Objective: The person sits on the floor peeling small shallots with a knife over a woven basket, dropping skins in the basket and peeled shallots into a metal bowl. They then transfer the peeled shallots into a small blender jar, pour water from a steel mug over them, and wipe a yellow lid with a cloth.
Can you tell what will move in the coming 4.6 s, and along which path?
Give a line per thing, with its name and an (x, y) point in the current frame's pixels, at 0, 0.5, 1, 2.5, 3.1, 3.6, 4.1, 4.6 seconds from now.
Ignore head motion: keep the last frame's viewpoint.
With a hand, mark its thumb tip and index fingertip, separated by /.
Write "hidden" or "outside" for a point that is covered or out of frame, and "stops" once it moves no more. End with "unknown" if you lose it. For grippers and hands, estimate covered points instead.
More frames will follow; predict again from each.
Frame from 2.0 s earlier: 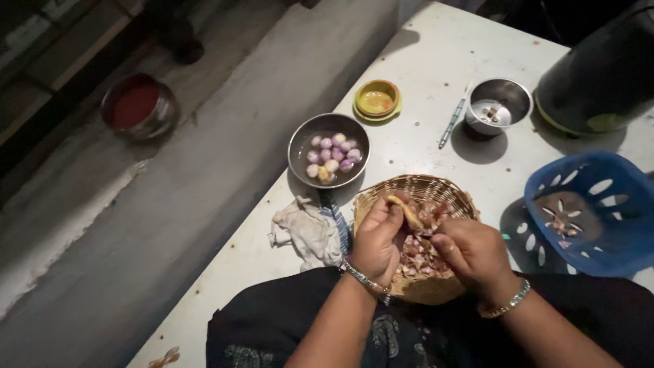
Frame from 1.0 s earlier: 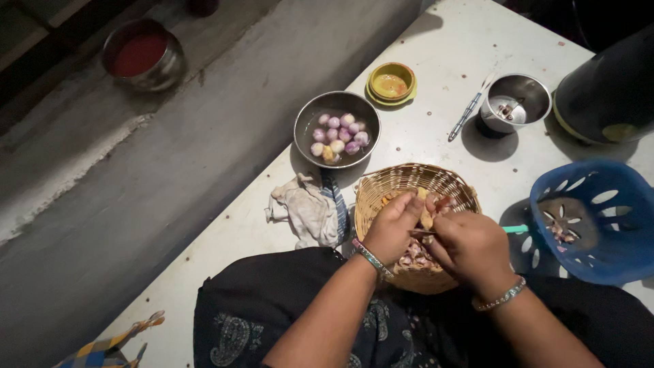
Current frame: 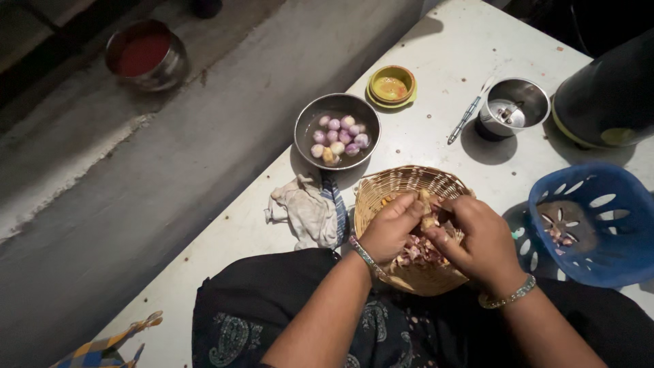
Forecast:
woven wicker basket: (416, 229) (416, 229) (416, 229) (416, 229) (416, 229) (416, 224) (426, 217) (410, 233)
knife with teal handle: (474, 226) (477, 223) (483, 226) (474, 224) (470, 224) (500, 237) (546, 246) (515, 221)
piece of ginger: (426, 209) (429, 209) (430, 205) (427, 209) (356, 157) (337, 138) (319, 121) (319, 121)
left hand: (421, 203)/(436, 204) (419, 201)/(437, 208) (424, 204)/(438, 201) (420, 200)/(430, 207) (357, 154)/(366, 158) (366, 170)/(346, 156) (376, 175)/(373, 155) (362, 205)/(352, 199)
right hand: (429, 231)/(441, 209) (421, 242)/(448, 222) (421, 234)/(450, 225) (431, 231)/(450, 226) (430, 224)/(438, 218) (446, 218)/(448, 200) (487, 212)/(490, 193) (460, 212)/(478, 204)

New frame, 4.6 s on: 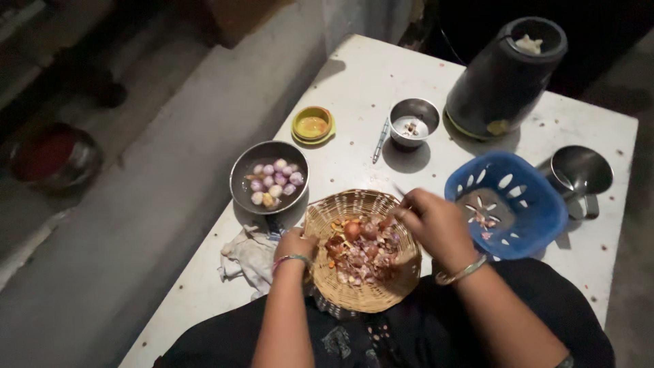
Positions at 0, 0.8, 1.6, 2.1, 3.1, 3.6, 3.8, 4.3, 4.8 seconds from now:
woven wicker basket: (363, 249) (327, 213) (364, 39) (338, 45) stops
metal bowl of peeled shallots: (269, 178) (269, 178) (269, 178) (267, 164) (322, 228) (330, 227) stops
knife with teal handle: (433, 215) outside (356, 88) (342, 109) (257, 271) (244, 279) (238, 282) (225, 289) (225, 289)
small steel blender jar: (413, 123) (413, 123) (413, 123) (413, 106) (397, 176) stops
left hand: (313, 235)/(304, 232) (272, 220)/(262, 222) (310, 201)/(293, 187) (308, 214)/(287, 191) (337, 253)/(337, 240) (332, 229)/(323, 209) (332, 233)/(321, 207) (332, 224)/(329, 214) (340, 214)/(331, 198)
right hand: (388, 219)/(402, 208) (427, 204)/(432, 188) (379, 70)/(376, 74) (389, 122)/(395, 100) (347, 234)/(349, 208) (334, 227)/(333, 199) (336, 233)/(329, 203) (333, 173)/(331, 164) (324, 133)/(323, 132)

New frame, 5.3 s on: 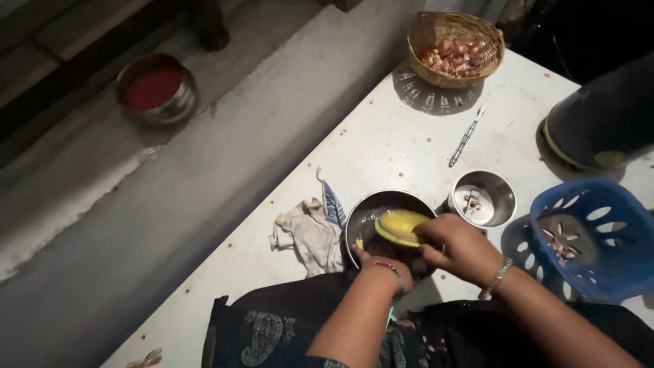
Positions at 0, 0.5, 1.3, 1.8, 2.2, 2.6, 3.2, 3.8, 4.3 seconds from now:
yellow plastic lid: (405, 227) (394, 247) (404, 222) (395, 228) (389, 214) (412, 222) (410, 242) (407, 221) (409, 232)
left hand: (410, 284)/(409, 256) (398, 300)/(404, 283) (398, 279)/(396, 265) (384, 220)/(372, 211) (370, 215)/(366, 196) (398, 224)/(408, 212) (362, 227)/(359, 222) (362, 224)/(363, 220) (367, 223)/(364, 221)
right hand: (424, 249)/(419, 232) (413, 249)/(399, 233) (425, 257)/(412, 242) (395, 265)/(385, 222) (379, 269)/(375, 237) (424, 233)/(422, 199) (431, 225)/(428, 219) (424, 222)/(422, 196) (418, 219)/(417, 202)

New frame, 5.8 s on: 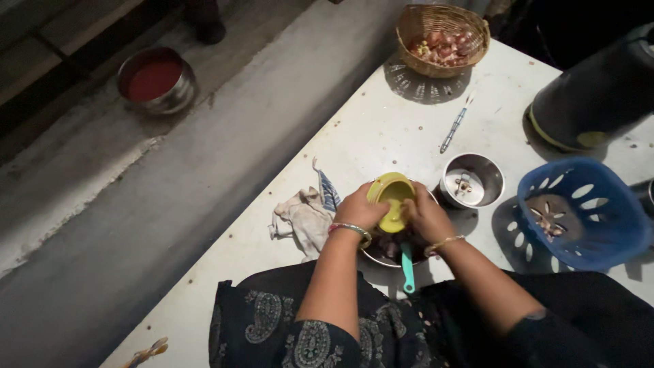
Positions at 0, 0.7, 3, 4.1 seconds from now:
yellow plastic lid: (391, 200) (385, 198) (382, 192) (377, 192)
steel mug with handle: (647, 197) (647, 197) outside (445, 166)
left hand: (389, 201)/(380, 189) (377, 200)/(372, 194) (381, 192)/(368, 175) (369, 189)/(366, 181)
right hand: (403, 201)/(406, 186) (396, 195)/(401, 194) outside (477, 169)/(495, 163)

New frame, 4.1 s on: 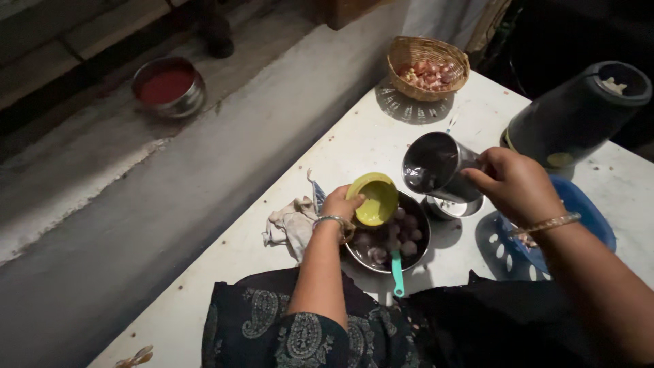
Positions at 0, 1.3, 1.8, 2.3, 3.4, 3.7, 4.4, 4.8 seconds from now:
yellow plastic lid: (372, 198) (383, 190) (396, 160) (391, 188) (374, 163) (391, 160) (371, 193) (407, 211)
steel mug with handle: (440, 167) (421, 131) (396, 130) (404, 127) stops
white and blue cloth: (294, 224) (294, 224) (294, 224) (294, 224) (356, 246) (429, 234) (476, 233) (455, 190)
left hand: (364, 195)/(362, 188) (379, 189)/(370, 171) (386, 169)/(382, 146) (382, 192)/(381, 170) (367, 149)/(361, 151) (390, 170)/(378, 146) (370, 180)/(358, 172) (409, 220)/(411, 195)
right hand: (465, 176)/(481, 172) (440, 142)/(443, 145) (408, 149)/(412, 150) (417, 249)/(418, 245) (367, 257)/(364, 248) (443, 256)/(454, 247) (477, 243)/(490, 243) (427, 222)/(430, 204)

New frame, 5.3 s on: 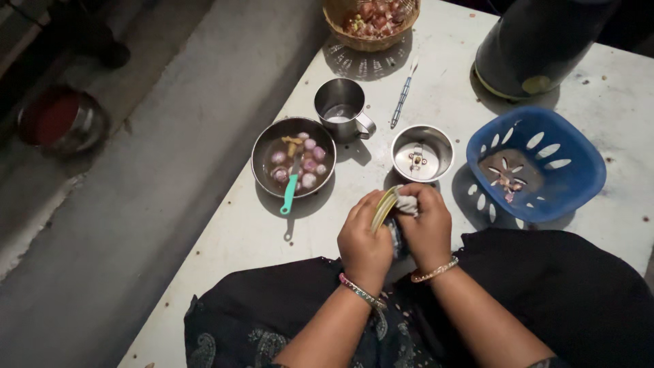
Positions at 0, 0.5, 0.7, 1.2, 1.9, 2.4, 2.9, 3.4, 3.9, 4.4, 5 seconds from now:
yellow plastic lid: (384, 210) (372, 218) (368, 221) (362, 225) (375, 205) (369, 214) (371, 206) (382, 209) (378, 208) (384, 205) (398, 214)
white and blue cloth: (404, 209) (384, 205) (378, 224) (374, 211) (390, 215) (377, 220) (386, 215) (397, 210) (393, 205) (402, 207) (415, 203)
left hand: (375, 225)/(380, 192) (367, 227)/(369, 205) (367, 227)/(368, 200) (375, 231)/(365, 200) (366, 219)/(372, 185) (371, 227)/(371, 199) (365, 222)/(364, 194) (376, 222)/(375, 192) (385, 228)/(375, 184) (396, 219)/(381, 182) (404, 228)/(397, 190)
right hand: (398, 208)/(405, 193) (380, 229)/(374, 217) (381, 220)/(379, 207) (380, 215)/(378, 199) (383, 204)/(396, 196) (380, 217)/(381, 199) (383, 213)/(390, 197) (390, 207)/(398, 196) (394, 204)/(395, 183) (398, 208)/(406, 190) (403, 207)/(410, 186)

